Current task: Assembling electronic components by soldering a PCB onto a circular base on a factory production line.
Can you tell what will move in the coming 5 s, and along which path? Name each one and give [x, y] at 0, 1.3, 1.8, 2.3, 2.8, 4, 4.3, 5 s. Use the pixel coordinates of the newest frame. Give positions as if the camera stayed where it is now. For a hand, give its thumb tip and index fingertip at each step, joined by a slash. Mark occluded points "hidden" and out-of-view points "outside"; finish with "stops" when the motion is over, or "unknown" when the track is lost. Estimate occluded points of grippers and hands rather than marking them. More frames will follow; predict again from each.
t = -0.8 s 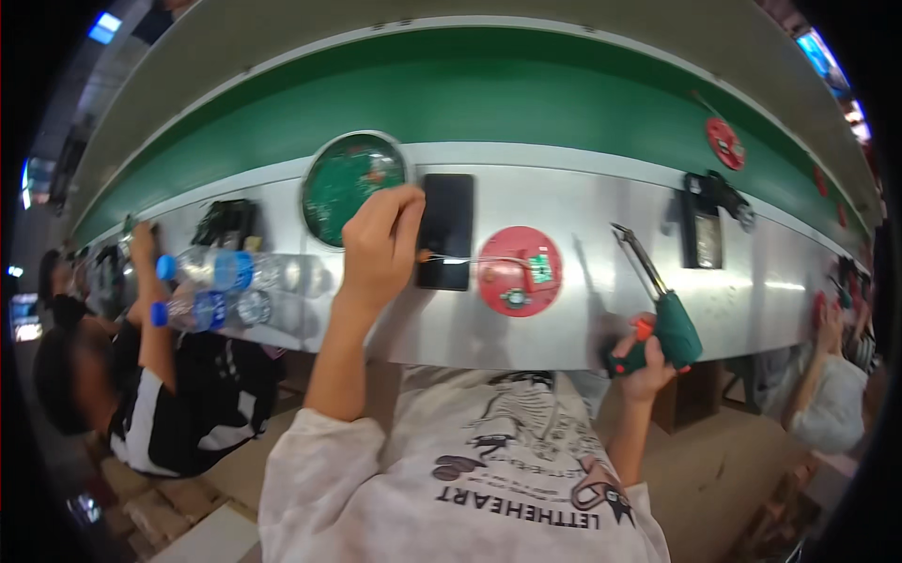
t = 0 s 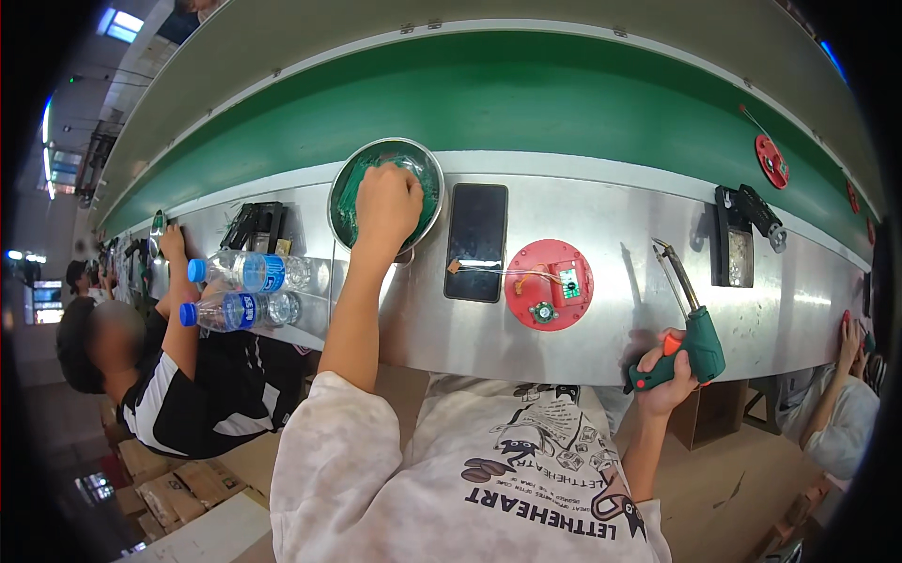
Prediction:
green soldering gun: [700, 342] [638, 377] [648, 373] [647, 376] [640, 374] [725, 379] [768, 467] [758, 426]
red circular base with circuit board: [548, 286] [548, 286] [548, 286] [548, 286] [548, 286] [612, 197] [673, 135] [673, 135]
left hand: [414, 184]/[412, 186] [551, 295]/[549, 292] [550, 296]/[548, 291] [551, 298]/[554, 289] [549, 302]/[556, 289] [599, 193]/[603, 162] [577, 222]/[582, 192] [509, 264]/[479, 223]
right hand: [683, 353]/[675, 331] [615, 386]/[615, 372] [619, 384]/[620, 368] [621, 391]/[627, 361] [617, 386]/[621, 362] [706, 381]/[705, 357] [754, 452]/[771, 423] [741, 407]/[749, 387]

